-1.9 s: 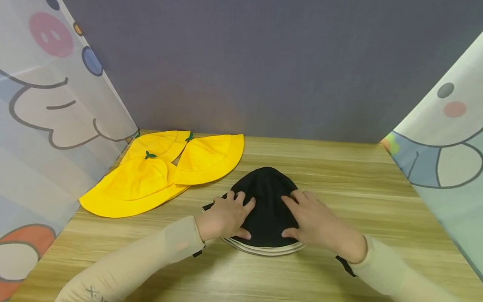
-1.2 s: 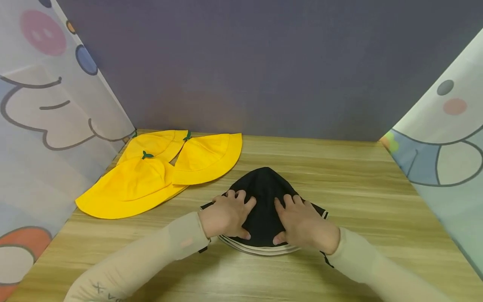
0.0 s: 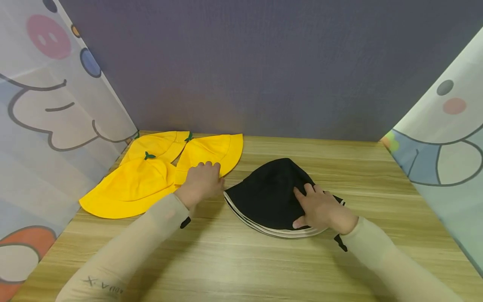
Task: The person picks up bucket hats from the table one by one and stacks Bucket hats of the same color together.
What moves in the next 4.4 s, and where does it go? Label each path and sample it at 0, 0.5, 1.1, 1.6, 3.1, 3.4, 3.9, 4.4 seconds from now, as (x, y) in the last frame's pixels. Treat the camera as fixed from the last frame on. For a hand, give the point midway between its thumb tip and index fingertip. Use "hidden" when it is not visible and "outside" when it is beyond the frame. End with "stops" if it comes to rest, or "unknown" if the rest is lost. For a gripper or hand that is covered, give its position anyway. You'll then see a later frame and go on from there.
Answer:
stack of black bucket hats: (281, 198) (296, 190) (312, 183) (322, 177) (340, 169) (341, 168) stops
yellow bucket hat with sprout: (207, 157) (207, 157) (207, 157) (207, 158) (222, 165) (226, 168) (235, 172) (246, 181)
left hand: (216, 178) (189, 164) (189, 165) (188, 163) (200, 172) (203, 172) (210, 175) (219, 180)
right hand: (295, 210) (307, 203) (325, 195) (337, 189) (356, 180) (359, 178) (336, 163) (301, 175)

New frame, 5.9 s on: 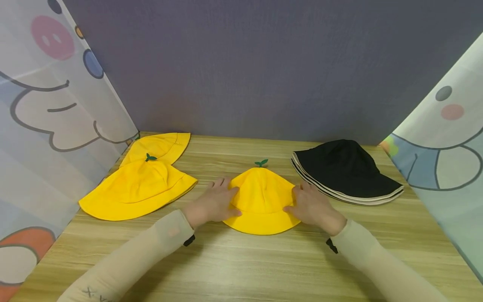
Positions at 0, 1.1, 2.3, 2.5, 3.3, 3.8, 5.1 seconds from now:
left hand: (239, 204) (248, 218) (245, 221) (243, 221) (218, 190) (190, 168) unknown
right hand: (292, 206) (284, 215) stops

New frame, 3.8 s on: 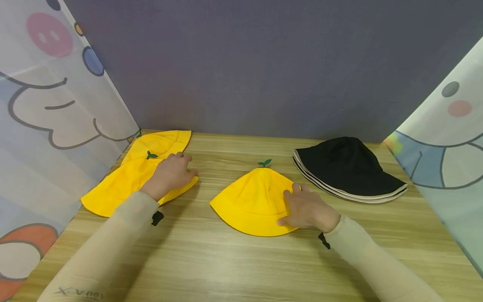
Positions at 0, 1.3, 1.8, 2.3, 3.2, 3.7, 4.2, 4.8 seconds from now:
yellow bucket hat with sprout: (138, 185) (138, 185) (144, 185) (149, 185) (172, 181) (178, 182) (180, 182) (184, 183)
right hand: (283, 212) (283, 212) (283, 212) (283, 213) (289, 210) (281, 201) (257, 183) (230, 178)

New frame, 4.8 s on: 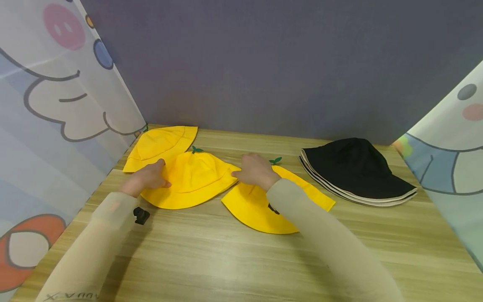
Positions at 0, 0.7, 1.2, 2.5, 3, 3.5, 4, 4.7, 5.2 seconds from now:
yellow bucket hat with sprout: (190, 180) (192, 179) (191, 179) (223, 172) (246, 175) (263, 180) (274, 188) (277, 196) (277, 198)
left hand: (162, 175) (163, 175) (161, 175) (191, 164) (215, 168) (231, 171) (243, 178) (250, 186) (248, 189)
right hand: (237, 176) (222, 171) (217, 166) (256, 164) (282, 177) (303, 185) (313, 191) (316, 203) (312, 203)

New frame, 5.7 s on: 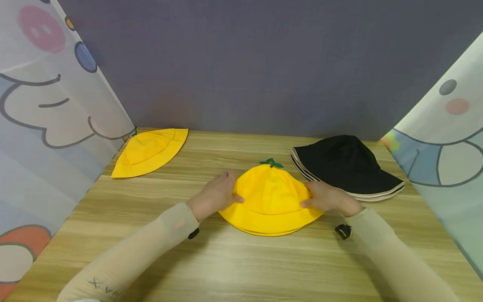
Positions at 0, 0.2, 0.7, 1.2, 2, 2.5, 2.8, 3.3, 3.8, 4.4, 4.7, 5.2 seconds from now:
left hand: (240, 192) (242, 194) (246, 211) (247, 210) (246, 208) (237, 196) (225, 183) (197, 168) (177, 155) (147, 151) (138, 152) (131, 156)
right hand: (304, 203) (303, 203) (304, 200) (300, 195) (291, 209) stops

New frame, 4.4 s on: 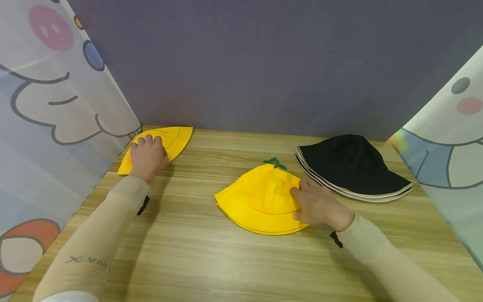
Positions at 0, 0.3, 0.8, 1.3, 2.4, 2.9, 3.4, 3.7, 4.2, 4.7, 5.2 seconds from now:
yellow bucket hat with sprout: (153, 147) (153, 147) (154, 147) (160, 149) (179, 155) (194, 159) (202, 162) (206, 165) stops
left hand: (152, 149) (143, 149) (136, 153) (137, 156) (153, 157) (170, 159) (177, 161) (182, 164) stops
right hand: (295, 209) (294, 210) (295, 210) (295, 209) (295, 210) (294, 210) (295, 210) (294, 204) (278, 179) (255, 157) (240, 148)

